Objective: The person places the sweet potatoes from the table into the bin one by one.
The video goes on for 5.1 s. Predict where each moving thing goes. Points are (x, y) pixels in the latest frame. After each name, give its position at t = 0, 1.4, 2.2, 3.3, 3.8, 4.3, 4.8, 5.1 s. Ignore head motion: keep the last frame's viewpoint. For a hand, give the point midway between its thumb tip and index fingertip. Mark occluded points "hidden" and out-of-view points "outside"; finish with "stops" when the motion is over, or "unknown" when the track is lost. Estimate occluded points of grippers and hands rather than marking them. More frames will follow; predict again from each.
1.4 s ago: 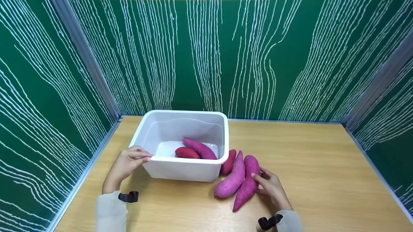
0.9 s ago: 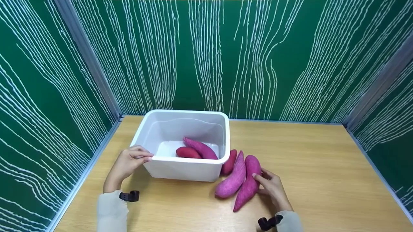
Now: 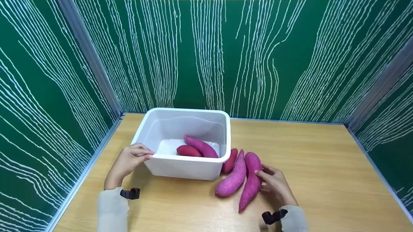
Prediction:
long curved magenta sweet potato: (252, 180) (257, 168) (257, 158) (254, 147) (250, 141) (242, 136) (231, 132) (227, 130)
right hand: (266, 167) (270, 152) (269, 143) (264, 130) (260, 124) (252, 119) (242, 116) (239, 114)

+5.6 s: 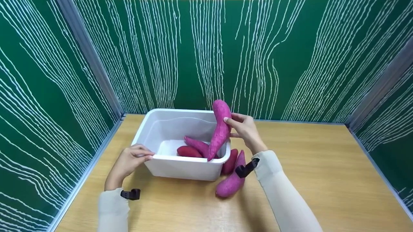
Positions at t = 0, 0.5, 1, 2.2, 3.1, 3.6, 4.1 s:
long curved magenta sweet potato: (222, 130) (219, 129) (219, 127) (197, 140) stops
right hand: (235, 115) (233, 115) (233, 114) (236, 114) (241, 119) (251, 129) (258, 143)

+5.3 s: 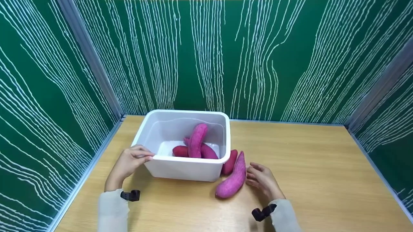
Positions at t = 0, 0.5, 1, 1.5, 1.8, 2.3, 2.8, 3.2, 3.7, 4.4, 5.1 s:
light purple sweet potato with a pointed tip: (236, 178) (236, 178) (236, 177) (236, 177) (236, 178) (237, 177) (240, 175) (241, 173) (244, 168) (247, 161) (250, 154)
right hand: (257, 165) (254, 168) (248, 169) (248, 169) (249, 170) (250, 170) (252, 169) (254, 167) (258, 161) (260, 154) (264, 147)

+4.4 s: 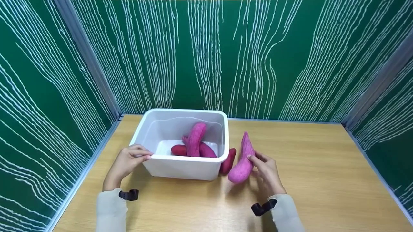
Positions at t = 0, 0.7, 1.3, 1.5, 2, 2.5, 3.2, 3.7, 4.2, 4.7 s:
light purple sweet potato with a pointed tip: (245, 159) (248, 152) (248, 146) (248, 145) (245, 139) (241, 134) (236, 130) (232, 128) (226, 128) (222, 127)
right hand: (258, 152) (262, 145) (262, 139) (261, 137) (259, 131) (254, 125) (250, 121) (245, 120) (239, 119) (236, 118)

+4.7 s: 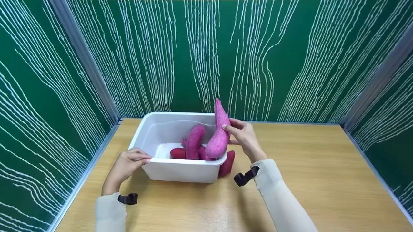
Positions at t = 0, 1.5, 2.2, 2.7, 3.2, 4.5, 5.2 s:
light purple sweet potato with a pointed tip: (221, 130) (215, 133) (201, 143) stops
right hand: (234, 121) (232, 122) (233, 123) (236, 126) (240, 132) (243, 151) (240, 156)

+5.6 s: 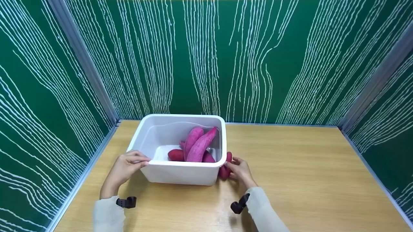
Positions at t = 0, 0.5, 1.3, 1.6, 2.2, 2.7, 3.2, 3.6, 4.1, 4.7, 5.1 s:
small dark red sweet potato: (226, 166) (226, 166) (226, 166) (226, 166) (226, 166) (226, 165) (230, 159) (233, 151) (233, 146) (234, 140) (234, 136)
right hand: (237, 159) (235, 161) (235, 162) (235, 162) (235, 162) (235, 161) (240, 155) (243, 147) (244, 142) (247, 136) (247, 132)

